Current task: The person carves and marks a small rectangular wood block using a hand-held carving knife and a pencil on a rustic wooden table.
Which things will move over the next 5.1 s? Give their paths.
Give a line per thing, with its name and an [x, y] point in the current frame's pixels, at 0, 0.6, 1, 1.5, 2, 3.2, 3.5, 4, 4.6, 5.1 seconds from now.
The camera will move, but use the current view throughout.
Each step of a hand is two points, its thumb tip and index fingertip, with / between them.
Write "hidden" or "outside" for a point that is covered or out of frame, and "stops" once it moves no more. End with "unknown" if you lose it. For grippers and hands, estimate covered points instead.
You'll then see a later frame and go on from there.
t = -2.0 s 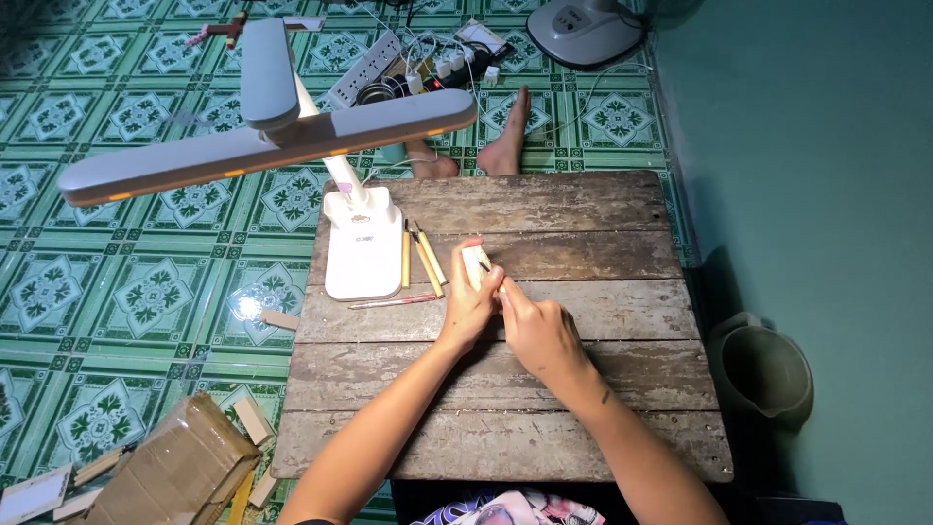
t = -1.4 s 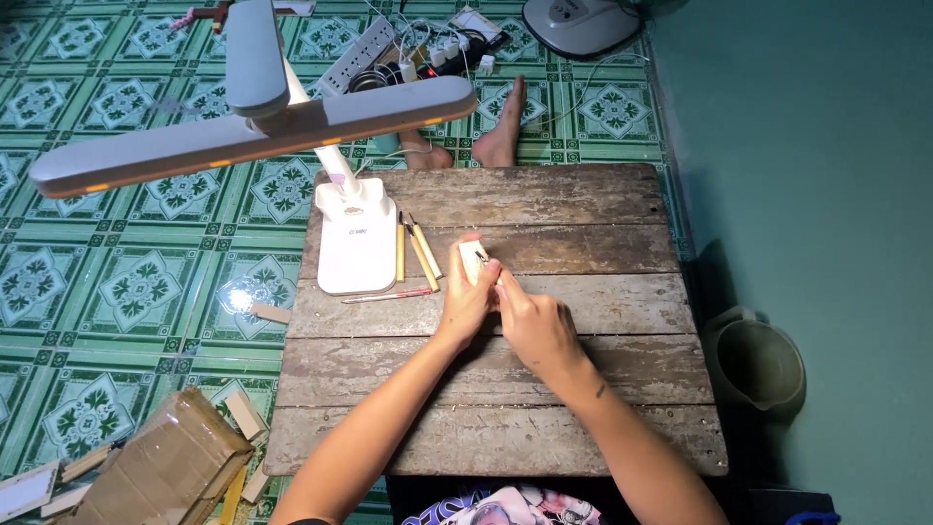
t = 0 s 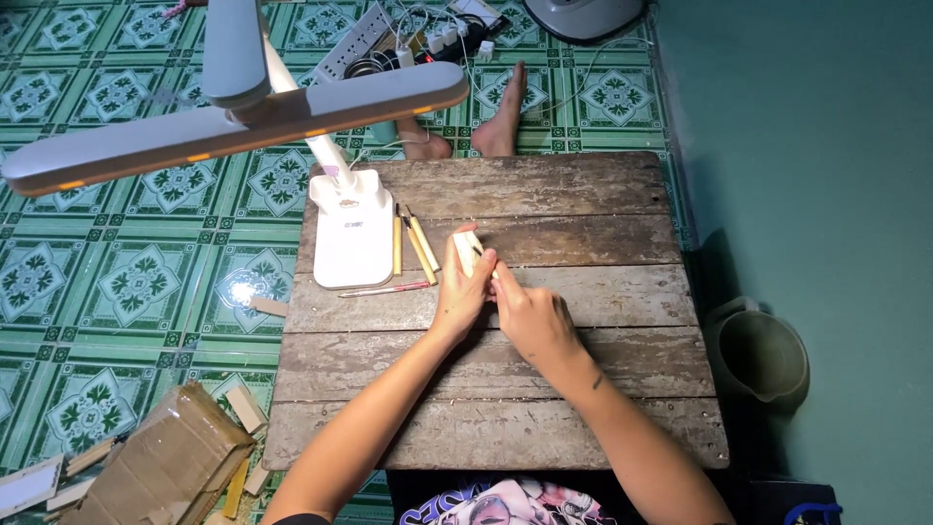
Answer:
left hand: [492, 251]/[477, 224] [493, 250]/[483, 224] [447, 239]/[469, 221] [455, 243]/[471, 225] [457, 248]/[471, 225] [478, 256]/[474, 225] [476, 251]/[470, 228] [482, 255]/[470, 227] [483, 258]/[484, 232] [483, 256]/[488, 245]

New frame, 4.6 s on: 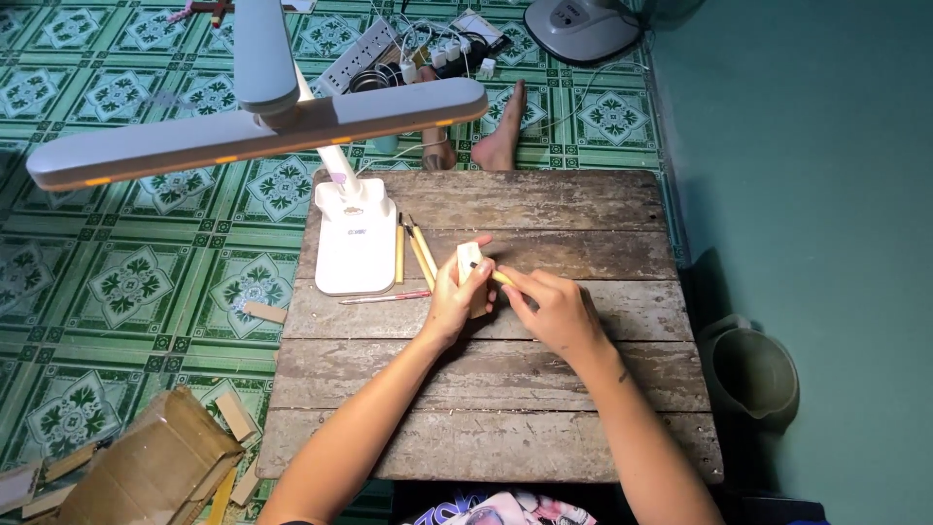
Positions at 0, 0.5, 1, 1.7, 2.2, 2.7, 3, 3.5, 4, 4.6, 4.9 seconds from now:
carving knife with light wooden handle: [503, 279] [506, 275] [508, 272] [505, 273] [506, 273] [511, 273] [523, 281] [522, 275] [521, 285] [523, 279] [525, 287]
left hand: [487, 263]/[487, 238] [486, 262]/[491, 251] [488, 260]/[494, 257] [486, 260]/[484, 235] [485, 258]/[483, 233] [492, 262]/[480, 228] [520, 283]/[495, 236] [510, 276]/[505, 257] [510, 290]/[504, 254] [511, 285]/[504, 266] [516, 297]/[507, 266]
right hand: [510, 287]/[497, 270] [510, 284]/[500, 270] [513, 281]/[504, 266] [513, 283]/[501, 267] [510, 284]/[496, 264] [518, 282]/[501, 263] [525, 286]/[511, 271] [526, 283]/[512, 270] [524, 293]/[512, 282] [528, 286]/[517, 276] [533, 297]/[520, 284]

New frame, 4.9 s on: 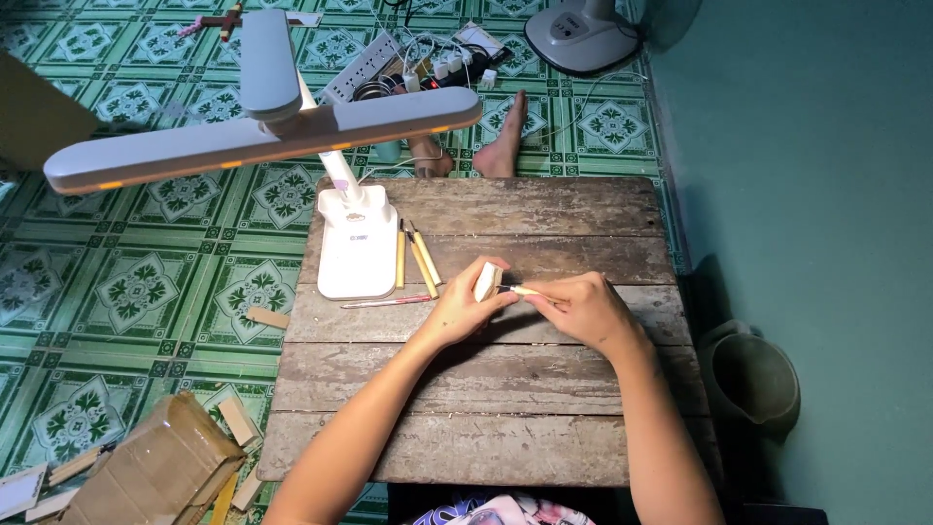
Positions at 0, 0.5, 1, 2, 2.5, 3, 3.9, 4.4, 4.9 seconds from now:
left hand: [518, 301]/[509, 270] [519, 296]/[507, 274] [520, 302]/[511, 274] [516, 301]/[501, 261] [509, 281]/[498, 268] [514, 299]/[502, 263] [515, 299]/[493, 270] [512, 298]/[493, 284] [512, 300]/[494, 287]

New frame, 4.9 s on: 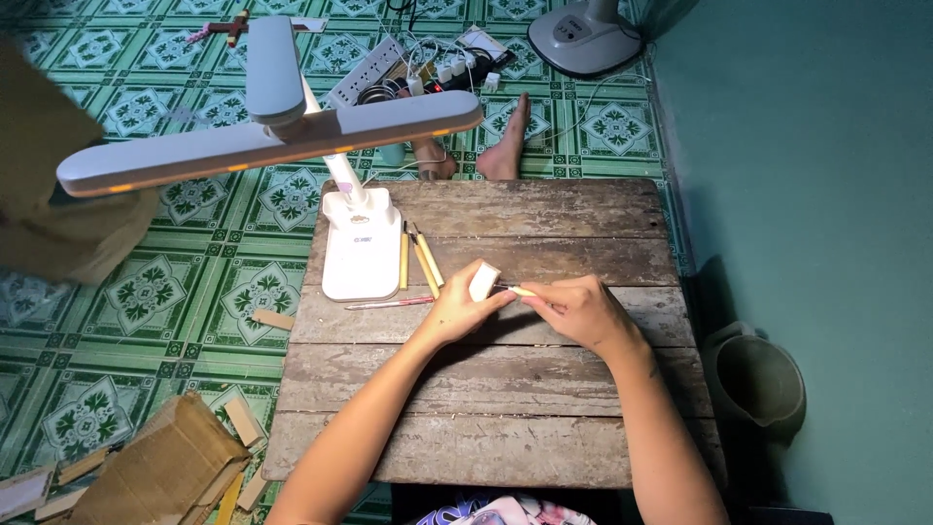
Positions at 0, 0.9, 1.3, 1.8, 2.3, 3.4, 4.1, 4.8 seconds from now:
carving knife with light wooden handle: [526, 293] [521, 278] [521, 287] [521, 286] [523, 286] [519, 284] [510, 279] [518, 283]
left hand: [513, 300]/[495, 288] [517, 280]/[496, 290] [510, 286]/[490, 286] stops
right hand: [531, 300]/[515, 288] [526, 285]/[515, 271] [523, 293]/[511, 281] [524, 293]/[512, 282] [527, 294]/[512, 280] [521, 291]/[508, 277] [515, 285]/[502, 274] [521, 290]/[511, 279]

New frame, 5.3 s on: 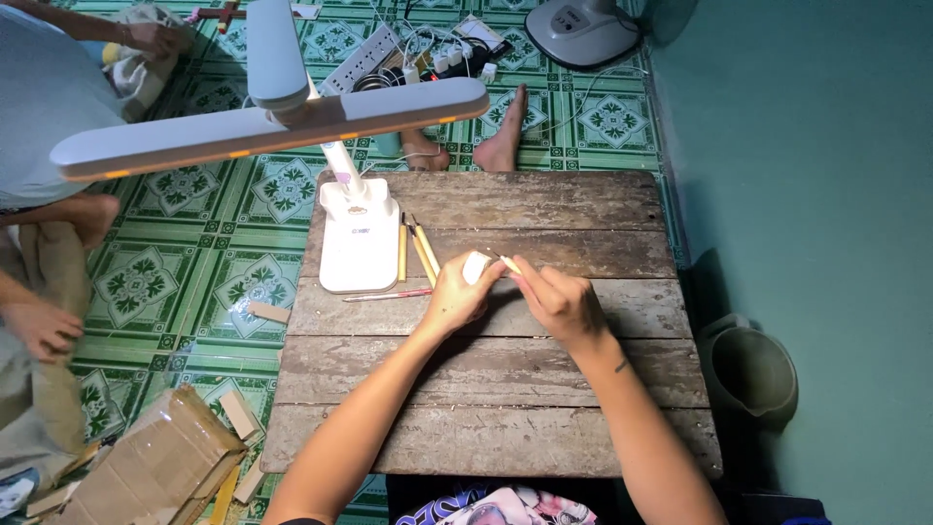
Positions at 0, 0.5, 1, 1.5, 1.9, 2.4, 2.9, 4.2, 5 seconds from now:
small pale rectangular wood block: [477, 268] [475, 267] [473, 265] [467, 275] [449, 265] [446, 264] [474, 264] stops
carving knife with light wooden handle: [513, 267] [518, 276] [524, 266] [505, 269] [506, 265] [511, 261] [505, 261] [501, 273] [498, 278]
left hand: [510, 267]/[491, 278] [516, 281]/[489, 277] [495, 260]/[488, 270] [462, 247]/[480, 241] [474, 252]/[459, 243] [467, 246]/[462, 248] [482, 257]/[480, 231] [499, 266]/[491, 243] [500, 269]/[488, 239]
right hand: [518, 275]/[506, 259] [520, 279]/[509, 266] [526, 271]/[517, 257] [515, 276]/[501, 259] [522, 273]/[503, 256] [521, 270]/[506, 250] [518, 272]/[499, 247] [513, 287]/[496, 260] [505, 289]/[489, 264]

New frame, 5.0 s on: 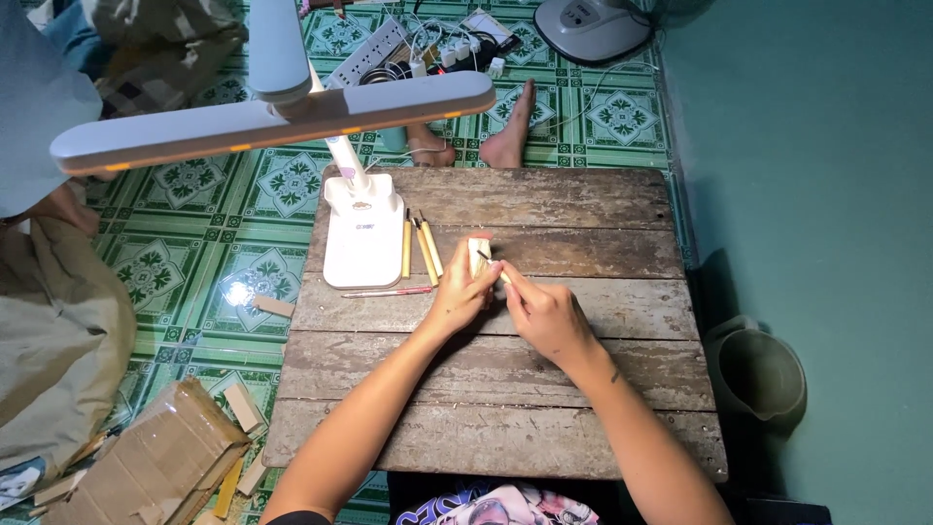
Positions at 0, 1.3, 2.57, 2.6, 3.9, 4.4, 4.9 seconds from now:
left hand: [506, 267]/[494, 237] [507, 261]/[498, 241] [505, 257]/[491, 231] [507, 257]/[492, 230] [489, 252]/[481, 230] [488, 245]/[488, 232] [500, 256]/[492, 230]

